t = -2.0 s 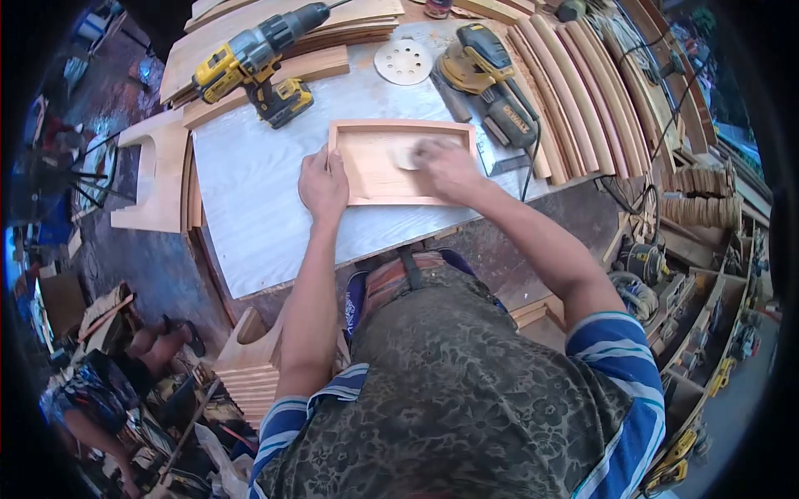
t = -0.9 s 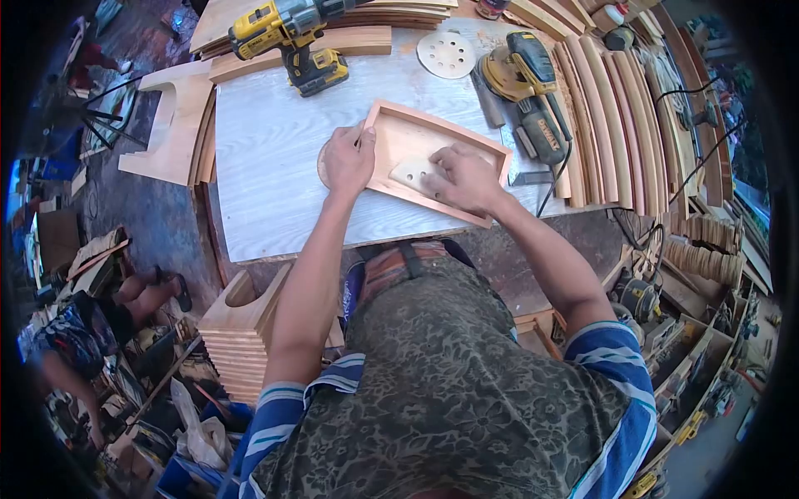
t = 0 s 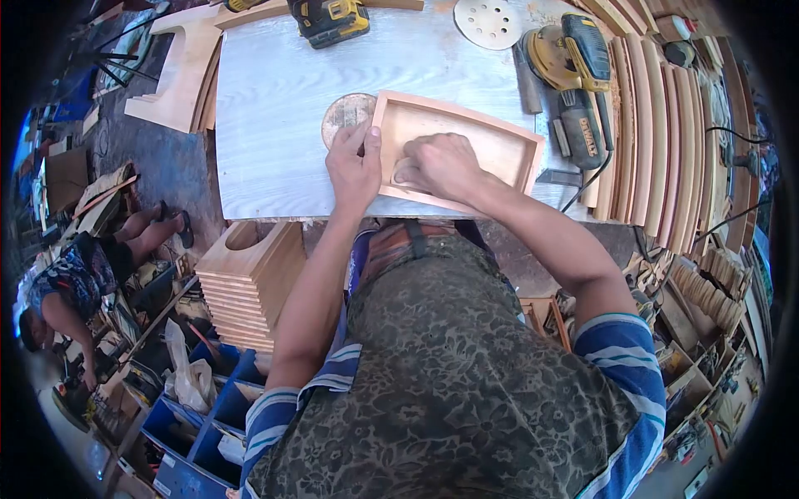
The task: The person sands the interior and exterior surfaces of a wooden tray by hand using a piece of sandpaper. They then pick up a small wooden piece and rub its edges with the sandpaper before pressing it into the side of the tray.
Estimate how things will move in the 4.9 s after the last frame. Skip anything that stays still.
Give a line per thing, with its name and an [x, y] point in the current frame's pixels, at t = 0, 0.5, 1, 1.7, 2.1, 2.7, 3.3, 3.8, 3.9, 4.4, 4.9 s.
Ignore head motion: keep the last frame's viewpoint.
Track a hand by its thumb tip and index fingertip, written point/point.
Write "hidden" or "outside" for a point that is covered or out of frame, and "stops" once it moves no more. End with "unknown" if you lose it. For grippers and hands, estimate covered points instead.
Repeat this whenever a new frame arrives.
folded sandpaper disc: [408, 172] [407, 171] [443, 176] [432, 165] [439, 158] [422, 140] [455, 148] [456, 157] [470, 164] [404, 148] [424, 154]
right hand: [404, 174]/[415, 161] [400, 174]/[413, 171] [437, 182]/[445, 179] [417, 174]/[433, 160] [426, 166]/[448, 154] [401, 153]/[427, 144] [430, 147]/[463, 149] [452, 141]/[469, 133] [470, 156]/[491, 143] [400, 139]/[396, 133] [411, 157]/[420, 132]

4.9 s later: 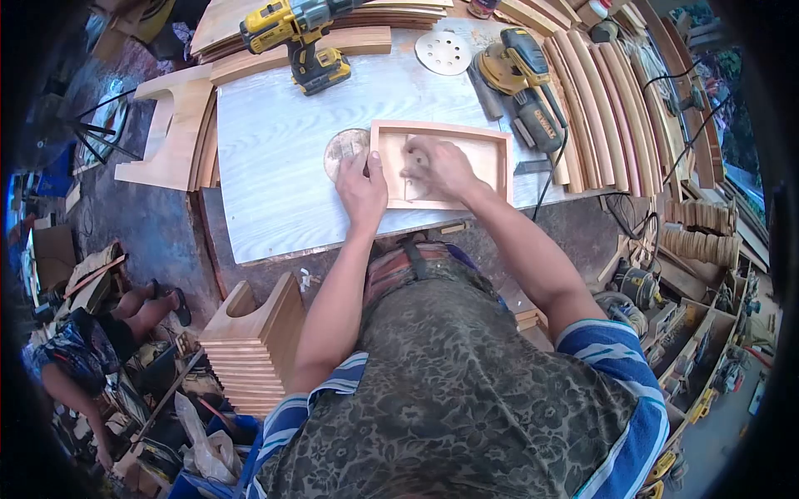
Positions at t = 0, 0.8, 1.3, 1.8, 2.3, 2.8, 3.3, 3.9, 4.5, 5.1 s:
folded sandpaper disc: [417, 168] [443, 172] [477, 183] [422, 173] [418, 167] [408, 163] [413, 167] [410, 174] [430, 172] [428, 169]
left hand: [375, 156]/[373, 153] [373, 156]/[367, 153] [374, 155]/[369, 152] [372, 154]/[364, 153] [389, 158]/[375, 142] [417, 180]/[403, 168] [408, 169]/[403, 142] [380, 166]/[365, 159] stops
right hand: [406, 173]/[410, 151] [464, 208]/[437, 177] [478, 214]/[452, 179] [457, 175]/[440, 160] [434, 171]/[436, 155] [421, 165]/[413, 149] [434, 195]/[411, 178] [436, 195]/[416, 188] [462, 199]/[429, 193] [452, 205]/[427, 194]

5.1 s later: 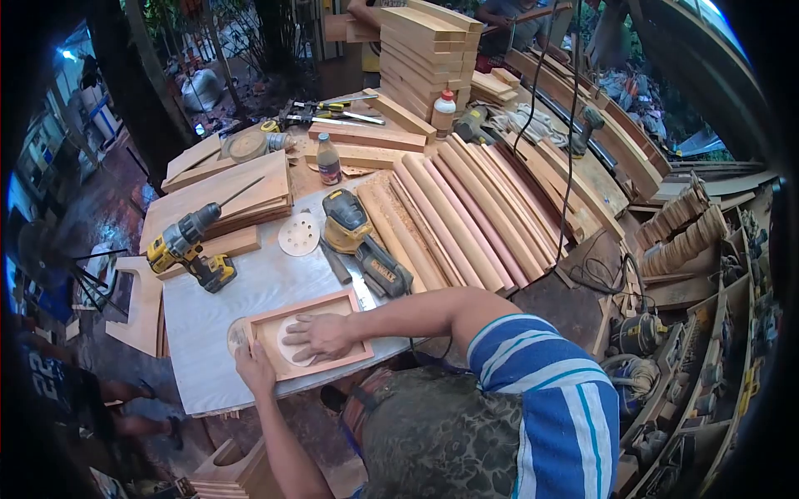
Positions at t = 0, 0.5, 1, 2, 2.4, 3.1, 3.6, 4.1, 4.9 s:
right hand: [318, 367]/[298, 361] [320, 360]/[296, 356] [300, 371]/[283, 366] [307, 369]/[286, 363] [305, 370]/[285, 361] [306, 368]/[283, 361] [306, 369]/[283, 360] [302, 370]/[285, 359] [324, 364]/[300, 360]

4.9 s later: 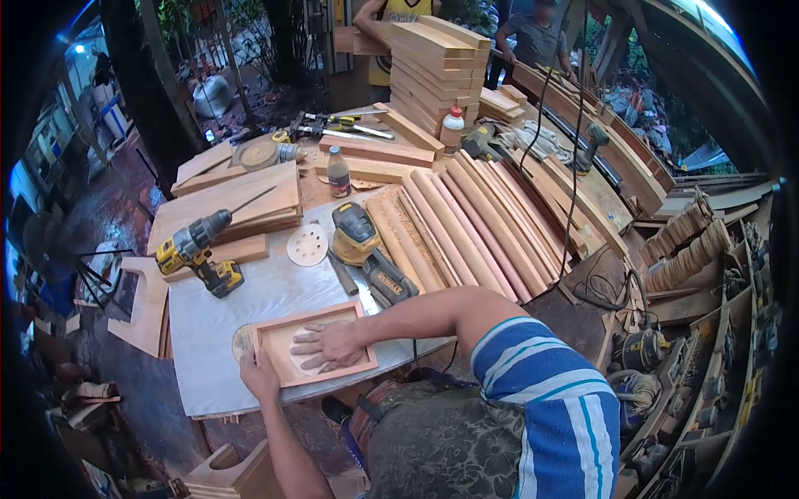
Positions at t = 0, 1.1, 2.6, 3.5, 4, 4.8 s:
rectangular wooden tray: [313, 346] [312, 342] [312, 344] [307, 343] [308, 343] [301, 360]
folded sandpaper disc: [310, 349] [283, 351] [316, 353] [315, 349] [312, 346] [361, 331]
left hand: [260, 351]/[254, 347] [258, 350]/[254, 347] [259, 348]/[257, 348] [256, 349]/[254, 351] [255, 347]/[251, 347] [300, 404]/[303, 408]
right hand: [328, 372]/[304, 367] [297, 370]/[276, 360] [332, 357]/[313, 362] [319, 355]/[308, 354] [316, 350]/[307, 341] [350, 309]/[349, 305]

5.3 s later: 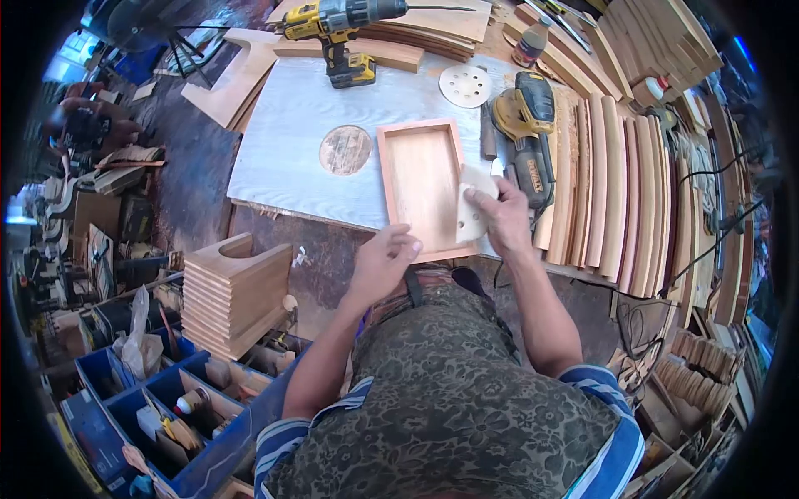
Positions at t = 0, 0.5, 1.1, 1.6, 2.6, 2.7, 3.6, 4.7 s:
folded sandpaper disc: [474, 203] [418, 193] [439, 180] [430, 168] [431, 143] stops
left hand: [413, 241]/[409, 237] [415, 217]/[419, 221] [421, 125]/[420, 127] stops
right hand: [471, 189]/[472, 180] [417, 195]/[419, 181] [426, 193]/[438, 171] [421, 177]/[432, 155] [419, 157]/[426, 136] [415, 157]/[421, 137] [415, 159]/[423, 140] [417, 156]/[428, 140]

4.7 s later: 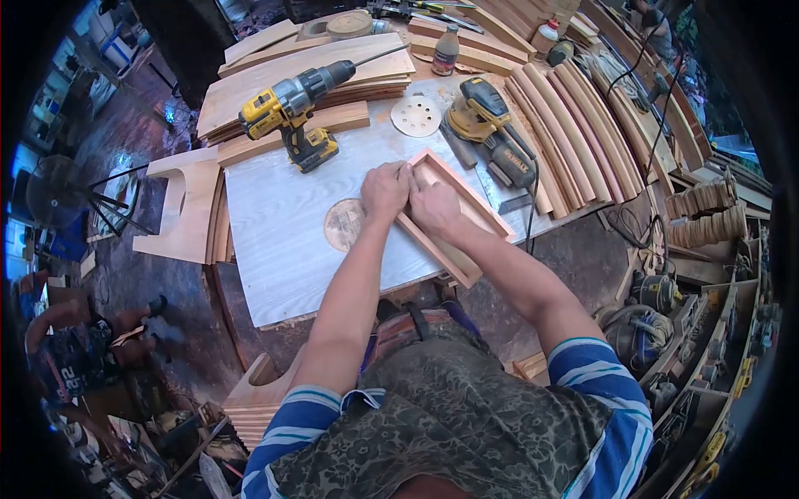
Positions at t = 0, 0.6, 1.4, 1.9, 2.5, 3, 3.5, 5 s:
folded sandpaper disc: [419, 182] [420, 179] [420, 178] [420, 175] [420, 198] [419, 201] [435, 222] [446, 231]
left hand: [408, 165]/[405, 165] [407, 166]/[405, 167] [408, 167]/[405, 168] [408, 166]/[405, 166] [405, 167]/[403, 169] [407, 167]/[406, 168] [407, 166]/[405, 166] [343, 378]/[344, 379]
right hand: [417, 197]/[417, 179] [420, 192]/[417, 177] [412, 195]/[412, 181] [419, 183]/[415, 171] [422, 209]/[404, 198] [418, 218]/[403, 205] [442, 241]/[418, 225] [439, 246]/[430, 233]

